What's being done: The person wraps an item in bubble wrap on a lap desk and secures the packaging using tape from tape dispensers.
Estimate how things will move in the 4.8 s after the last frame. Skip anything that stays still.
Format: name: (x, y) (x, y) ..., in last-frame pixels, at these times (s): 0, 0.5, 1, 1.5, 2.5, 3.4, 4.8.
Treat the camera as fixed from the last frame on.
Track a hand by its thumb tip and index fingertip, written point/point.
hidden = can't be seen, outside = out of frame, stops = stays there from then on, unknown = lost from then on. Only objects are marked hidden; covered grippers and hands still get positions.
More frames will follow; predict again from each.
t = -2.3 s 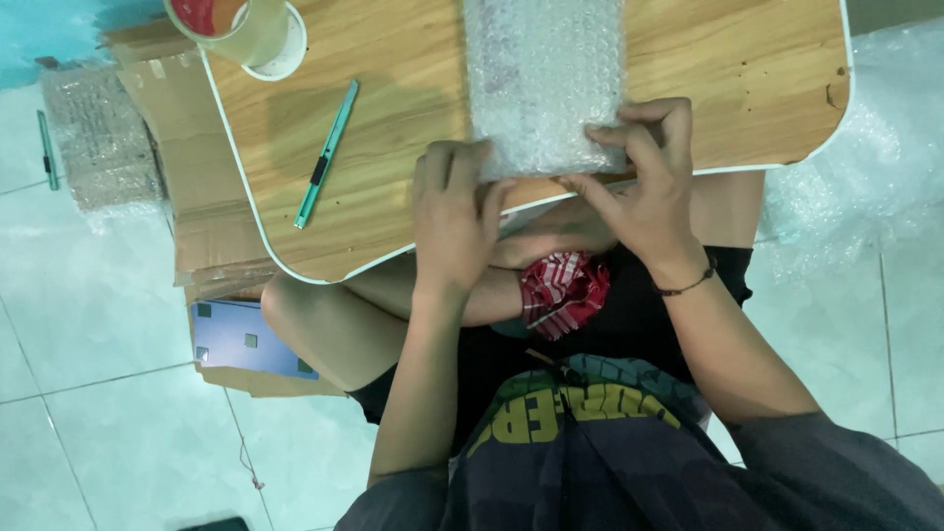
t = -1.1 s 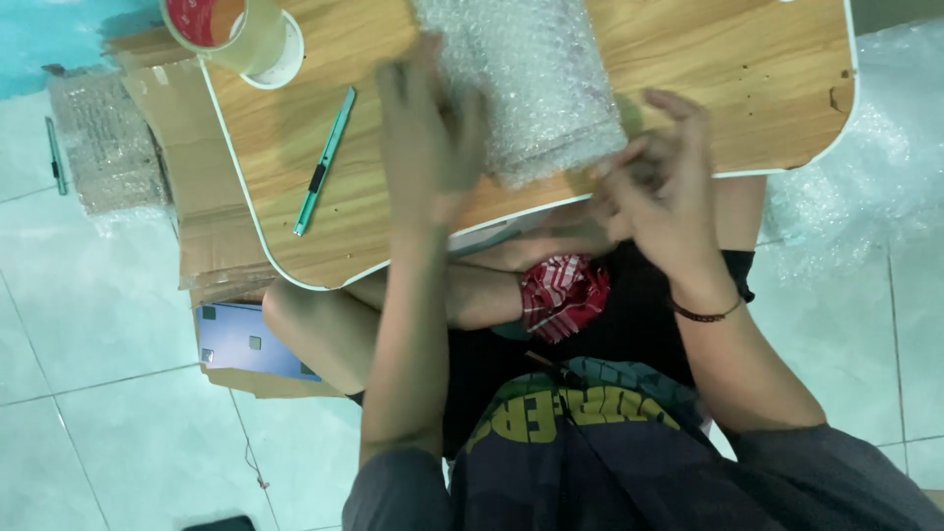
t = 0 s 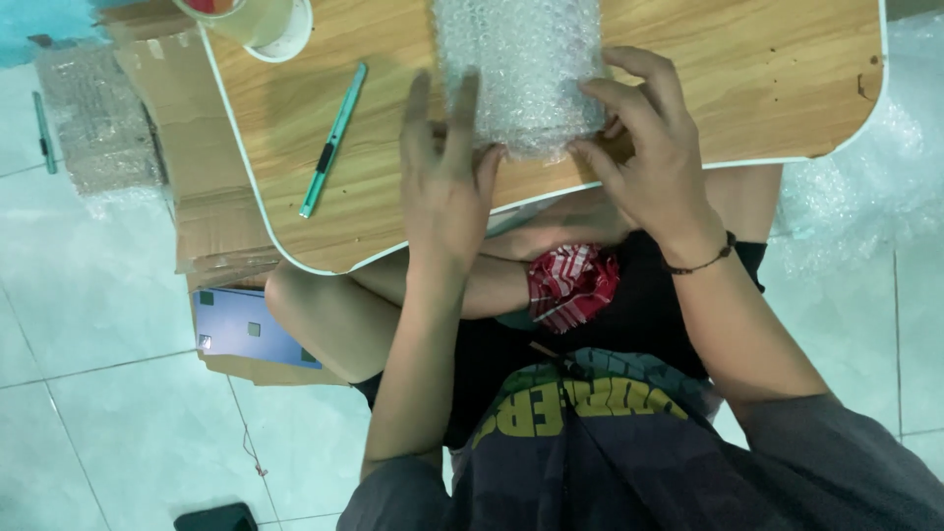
bubble-wrapped rectangular package: (519, 62) (516, 43) (518, 53) (513, 58) (505, 47) stops
clear tape roll with red core: (239, 10) (239, 10) (239, 10) (239, 10) (239, 10) (239, 10) (238, 48)
left hand: (501, 147)/(474, 85) (487, 122)/(481, 63) (487, 130)/(513, 106) (470, 180)/(503, 139) (457, 200)/(461, 183) (209, 86)/(168, 27) (215, 85)/(185, 60)
right hand: (573, 140)/(586, 91) (584, 95)/(578, 82) (578, 116)/(550, 105) (611, 148)/(545, 130) unknown

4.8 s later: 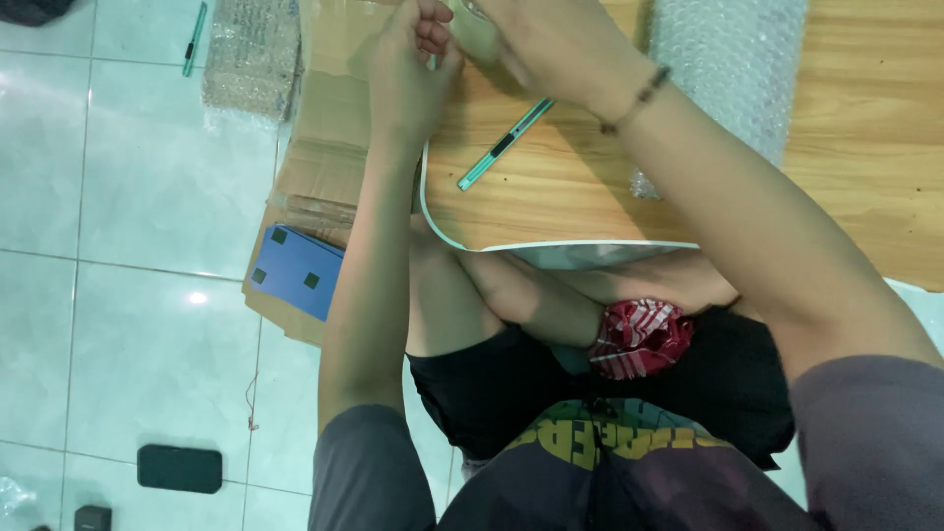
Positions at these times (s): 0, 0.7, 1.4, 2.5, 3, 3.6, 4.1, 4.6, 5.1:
clear tape roll with red core: (476, 27) (724, 254) (777, 260) (755, 330) (749, 318) (778, 298) (823, 312) (822, 312) (828, 293)
left hand: (454, 49)/(450, 20) (679, 255)/(665, 177) (782, 296)/(796, 243) (823, 329)/(838, 293) (803, 313)/(828, 282) (759, 275)/(835, 249) (845, 304)/(879, 288) (822, 294)/(874, 300) (775, 303)/(816, 226)

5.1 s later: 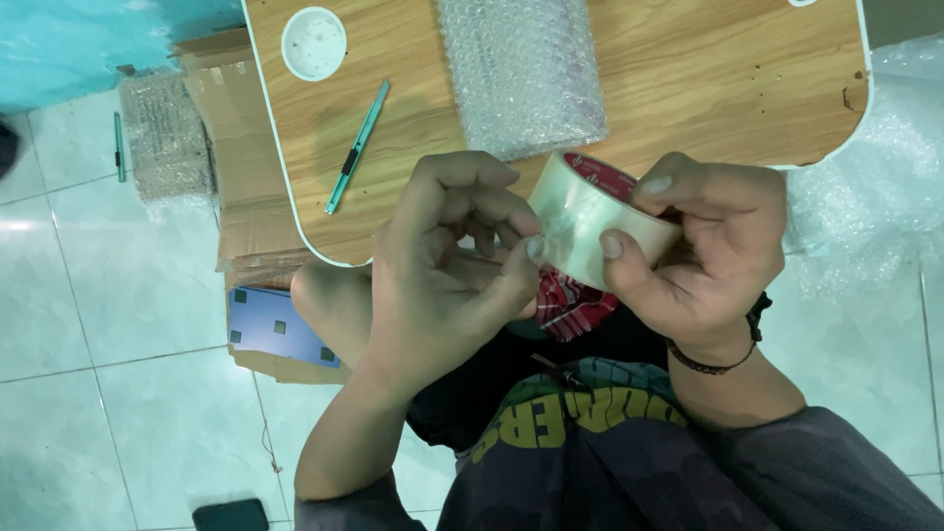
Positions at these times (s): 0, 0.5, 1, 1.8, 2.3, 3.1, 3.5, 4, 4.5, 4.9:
clear tape roll with red core: (602, 220) (585, 236) (577, 232) (579, 210) (587, 159) (532, 215) (549, 228) (569, 157) (684, 131) (694, 120)
left hand: (524, 251)/(500, 176) (524, 254)/(540, 294) (522, 268)/(528, 294) (455, 221)/(478, 224) (544, 225)/(518, 218) (523, 211)/(498, 213) (525, 197)/(500, 197) (576, 272)/(563, 284) (538, 374)/(498, 299) (576, 281)/(543, 265)
right hand: (614, 233)/(671, 181) (587, 240)/(631, 195) (559, 245)/(593, 197) (607, 204)/(649, 169) (577, 236)/(621, 222) (545, 271)/(555, 164) (556, 219)/(565, 200) (566, 232)/(590, 215) (595, 271)/(633, 232) (620, 234)/(653, 217)

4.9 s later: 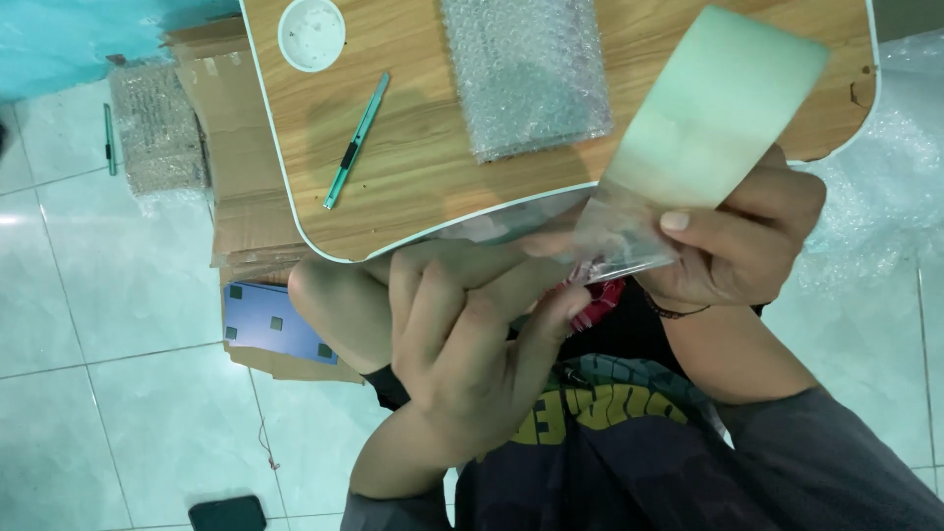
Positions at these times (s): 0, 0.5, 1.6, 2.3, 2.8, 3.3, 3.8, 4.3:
clear tape roll with red core: (711, 115) (734, 114) (713, 111) (695, 107) (684, 97) (676, 88) (664, 96) (575, 311)
left hand: (586, 281)/(554, 265) (608, 285)/(570, 268) (598, 236)/(576, 224) (599, 228)/(582, 221) (578, 227)/(565, 227) (582, 230)/(575, 233) (613, 218)/(557, 159) (561, 278)/(558, 276)
right hand: (630, 231)/(664, 214) (623, 241)/(662, 226) (613, 197)/(660, 212) (611, 190)/(661, 197) (593, 199)/(640, 190) (617, 172)/(642, 176) (606, 180)/(637, 181) (561, 333)/(575, 253)

